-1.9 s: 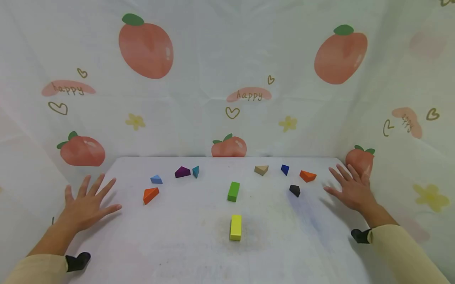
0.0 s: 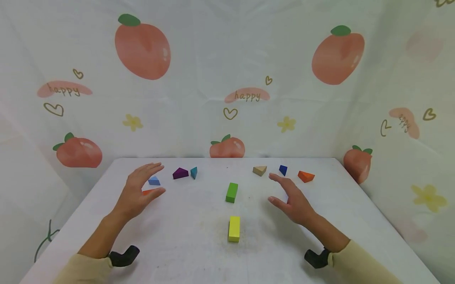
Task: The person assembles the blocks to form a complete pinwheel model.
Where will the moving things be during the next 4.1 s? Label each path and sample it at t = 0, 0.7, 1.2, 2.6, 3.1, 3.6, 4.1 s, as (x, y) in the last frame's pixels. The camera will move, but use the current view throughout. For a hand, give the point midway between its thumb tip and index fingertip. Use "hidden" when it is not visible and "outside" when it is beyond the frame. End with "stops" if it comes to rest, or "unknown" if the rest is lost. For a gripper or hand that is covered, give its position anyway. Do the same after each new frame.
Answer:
yellow rectangular block: (234, 229) (234, 229) (234, 229) (234, 228) (235, 223) (238, 216) (236, 216)
left hand: (161, 179) (189, 179) (211, 184) (230, 191) (230, 193) (226, 196) (227, 199)
right hand: (267, 187) (246, 200) (234, 214) (233, 230) (233, 225) (235, 217) (235, 217)

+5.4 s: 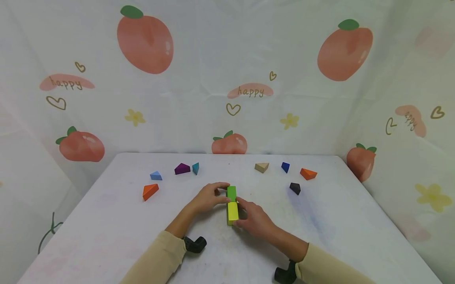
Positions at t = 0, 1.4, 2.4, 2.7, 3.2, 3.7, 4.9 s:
left hand: (228, 193) (234, 204) stops
right hand: (233, 212) (232, 211) (232, 213) (232, 213) (234, 213) (241, 205) (279, 181)

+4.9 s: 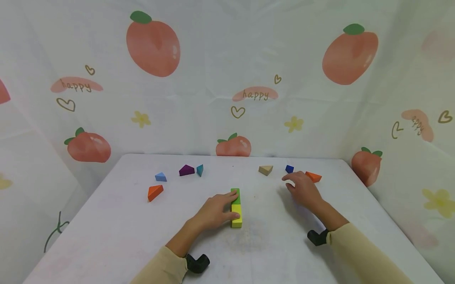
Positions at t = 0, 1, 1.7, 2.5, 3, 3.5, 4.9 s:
black triangular block: hidden (300, 190) (303, 191) (300, 191) (297, 187) (287, 180) (264, 175)
right hand: (283, 184) (295, 193) (299, 194) (299, 194) (293, 190) (283, 184) (258, 178)

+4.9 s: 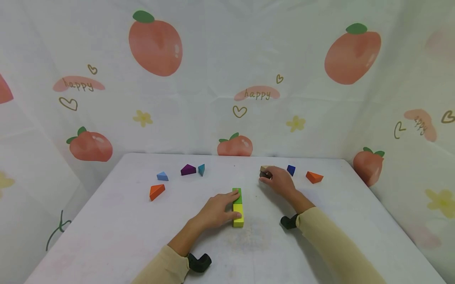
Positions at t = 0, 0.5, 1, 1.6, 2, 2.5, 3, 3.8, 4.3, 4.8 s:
black triangular block: (265, 175) (254, 177) (245, 181) (243, 183) (242, 185) (240, 186) (237, 186) stops
right hand: (260, 178) (248, 180) (240, 184) (238, 185) (239, 184) (236, 186) stops

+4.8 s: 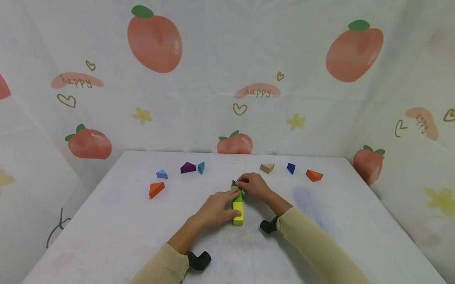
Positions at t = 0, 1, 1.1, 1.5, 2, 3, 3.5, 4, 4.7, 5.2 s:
right hand: (234, 185) (241, 178) (243, 176) (248, 171) (256, 168) (267, 167) stops

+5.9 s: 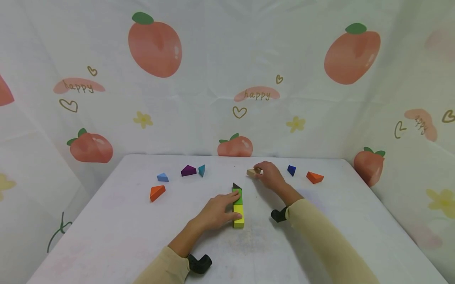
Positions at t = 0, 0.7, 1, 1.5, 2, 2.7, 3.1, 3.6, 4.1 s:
natural wood triangular block: (252, 173) (246, 177) (244, 178) (242, 181) (240, 183) stops
right hand: (253, 172) (245, 177) (244, 178) (241, 181) (241, 183) stops

